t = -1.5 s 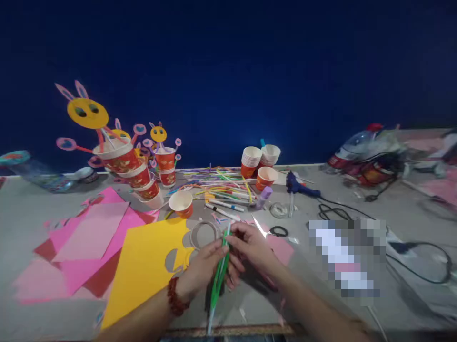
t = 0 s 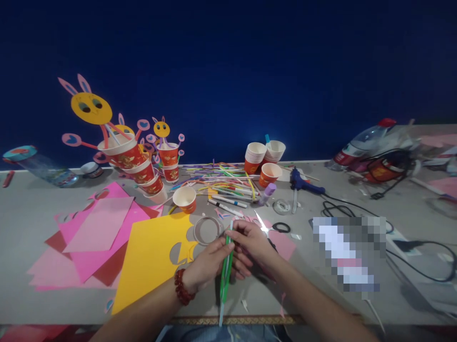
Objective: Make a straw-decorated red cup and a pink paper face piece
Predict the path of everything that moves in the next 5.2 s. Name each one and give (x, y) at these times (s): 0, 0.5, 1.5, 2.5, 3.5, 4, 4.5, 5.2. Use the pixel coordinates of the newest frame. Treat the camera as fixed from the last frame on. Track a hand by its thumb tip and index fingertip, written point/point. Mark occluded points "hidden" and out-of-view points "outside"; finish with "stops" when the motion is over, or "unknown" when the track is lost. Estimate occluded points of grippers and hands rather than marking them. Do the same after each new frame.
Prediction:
bundle of green and white straws: (226, 271) (226, 270) (224, 269) (223, 268) (225, 268) (226, 269) (225, 265) (218, 254)
small roll of clear tape: (281, 207) (281, 207) (281, 207) (281, 207) (281, 207) (281, 207) (288, 210) (297, 215)
left hand: (238, 242)/(241, 250) (238, 242)/(241, 251) (236, 240)/(240, 246) (234, 240)/(236, 255) (234, 240)/(240, 252) (236, 243)/(238, 254) (233, 238)/(235, 249) (225, 233)/(229, 244)
right hand: (226, 231)/(235, 238) (227, 230)/(236, 239) (227, 232)/(236, 237) (227, 233)/(230, 235) (228, 234)/(227, 218) (228, 234)/(228, 219) (271, 205)/(265, 199) (295, 220)/(294, 219)

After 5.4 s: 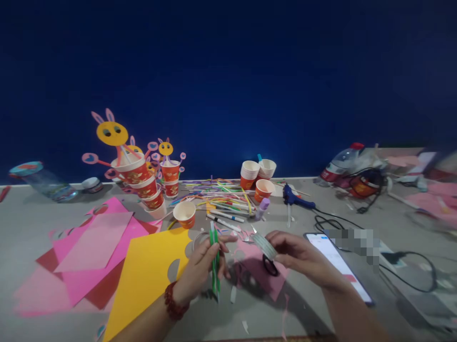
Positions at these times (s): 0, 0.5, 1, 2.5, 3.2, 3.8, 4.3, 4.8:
bundle of green and white straws: (215, 261) (210, 255) (213, 257) (213, 255) (212, 251) (209, 247) (224, 263) (208, 256)
small roll of clear tape: (265, 245) (229, 245) (232, 247) (226, 246) (232, 249) (226, 248) (236, 253) (231, 251)
left hand: (221, 243)/(227, 252) (215, 244)/(221, 250) (218, 243)/(225, 249) (215, 239)/(222, 238) (217, 252)/(224, 259) (214, 250)/(219, 251) (227, 264)/(233, 266) (213, 245)/(217, 255)
right hand: (277, 254)/(274, 253) (237, 250)/(235, 246) (238, 239)/(237, 248) (230, 259)/(231, 257) (236, 264)/(230, 260) (232, 257)/(225, 260) (235, 250)/(234, 257) (236, 258)/(234, 261)

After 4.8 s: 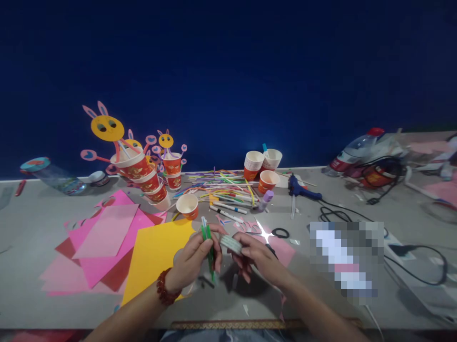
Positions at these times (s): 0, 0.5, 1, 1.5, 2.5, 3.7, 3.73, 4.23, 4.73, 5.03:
bundle of green and white straws: (208, 250) (207, 246) (207, 244) (204, 224) (216, 228) (206, 248) (206, 248) (202, 242) (211, 239) (209, 237)
small roll of clear tape: (231, 244) (226, 239) (222, 232) (227, 226) (229, 232) (227, 232) (227, 232) (240, 236) stops
left hand: (213, 239)/(218, 249) (209, 235)/(213, 243) (206, 226)/(211, 234) (206, 226)/(211, 228) (217, 230)/(219, 226) (220, 228)/(215, 236) (220, 229)/(215, 237) (214, 223)/(213, 227) (224, 237)/(219, 233) (221, 232)/(218, 236)
right hand: (236, 251)/(234, 254) (230, 244)/(229, 248) (229, 240)/(224, 242) (230, 235)/(227, 232) (228, 234)/(227, 231) (228, 239)/(238, 241) (228, 238)/(237, 239) (235, 239)/(236, 233) (232, 242)/(236, 236) (229, 241)/(231, 234)

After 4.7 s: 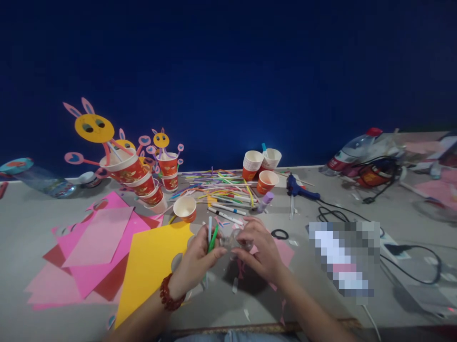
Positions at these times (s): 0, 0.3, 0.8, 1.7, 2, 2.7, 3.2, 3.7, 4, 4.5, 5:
bundle of green and white straws: (211, 246) (209, 243) (208, 244) (210, 253) (215, 259) (215, 260) (214, 259) (214, 260) (214, 261) (214, 261) (220, 254)
small roll of clear tape: (240, 240) (238, 241) (238, 245) (245, 246) (234, 248) (234, 250) (233, 252) (234, 253) (235, 249) (233, 228) (236, 234)
left hand: (225, 243)/(219, 238) (221, 238)/(217, 242) (220, 240)/(217, 244) (218, 231)/(219, 239) (225, 237)/(225, 245) (228, 240)/(225, 248) (228, 241)/(224, 248) (227, 244)/(223, 252) (228, 245)/(224, 255) (230, 247)/(224, 254) (232, 254)/(227, 264)
right hand: (233, 249)/(237, 243) (230, 248)/(232, 240) (226, 244)/(230, 247) (243, 235)/(244, 242) (232, 240)/(235, 246) (223, 235)/(229, 240) (221, 235)/(228, 238) (220, 237)/(230, 237) (222, 239)/(221, 225) (227, 238)/(221, 239) (226, 244)/(227, 238)

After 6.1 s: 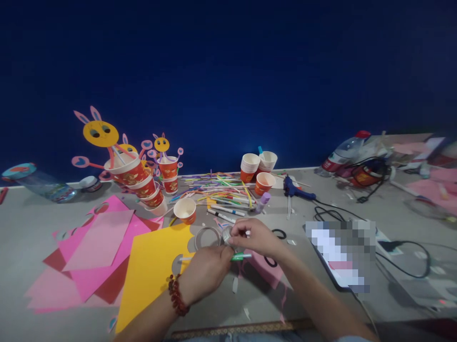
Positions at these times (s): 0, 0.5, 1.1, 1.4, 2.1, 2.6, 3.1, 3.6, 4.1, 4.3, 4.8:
bundle of green and white straws: (218, 258) (218, 258) (217, 259) (224, 265) (226, 261) (224, 261) (218, 272) (208, 270) (215, 255) (215, 254) (212, 259)
small roll of clear tape: (228, 235) (228, 233) (227, 232) (226, 231) (223, 231) (221, 233) (219, 233) (221, 250) (235, 253) (238, 249) (235, 246)
left hand: (225, 260)/(229, 262) (224, 259)/(229, 261) (226, 261)/(229, 261) (236, 262)/(234, 269) (239, 261)/(234, 272) (238, 262)/(236, 273) (234, 256)/(241, 267) (226, 245)/(235, 252) (225, 247)/(234, 243) (225, 246)/(233, 249) (222, 239)/(224, 246)
right hand: (227, 240)/(234, 243) (231, 237)/(235, 242) (230, 232)/(236, 240) (228, 232)/(233, 239) (223, 228)/(228, 234) (220, 231)/(225, 235) (219, 230)/(224, 236) (230, 261)/(225, 255) (234, 269)/(239, 261) (237, 263)/(244, 260) (235, 259)/(239, 254)

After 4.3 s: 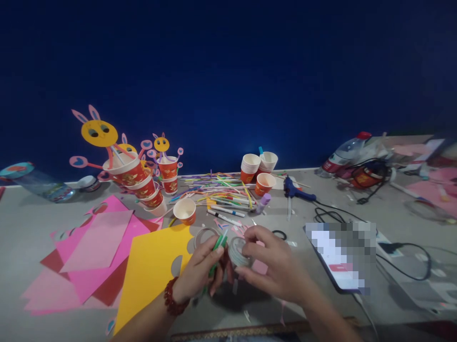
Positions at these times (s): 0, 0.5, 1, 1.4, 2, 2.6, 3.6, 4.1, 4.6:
small roll of clear tape: (239, 252) (236, 248) (232, 245) (234, 249) (233, 253) (233, 255) (234, 261) (236, 269) (237, 274)
black-handled scissors: (276, 236) (276, 236) (276, 236) (276, 236) (266, 242) (268, 244) (276, 250) (267, 256) (265, 258)
left hand: (225, 248)/(233, 251) (222, 240)/(224, 248) (221, 237)/(219, 238) (218, 240)/(222, 236) (225, 244)/(230, 243) (227, 244)/(232, 244) (228, 242)/(226, 247) (230, 248)/(228, 252) (233, 253)/(231, 257)
right hand: (238, 266)/(244, 262) (235, 262)/(240, 256) (232, 258)/(235, 254) (234, 259)/(236, 258) (277, 245)/(278, 239) (282, 251)/(281, 247) (293, 259)/(285, 252) (287, 261)/(289, 259) (284, 258)/(285, 260)

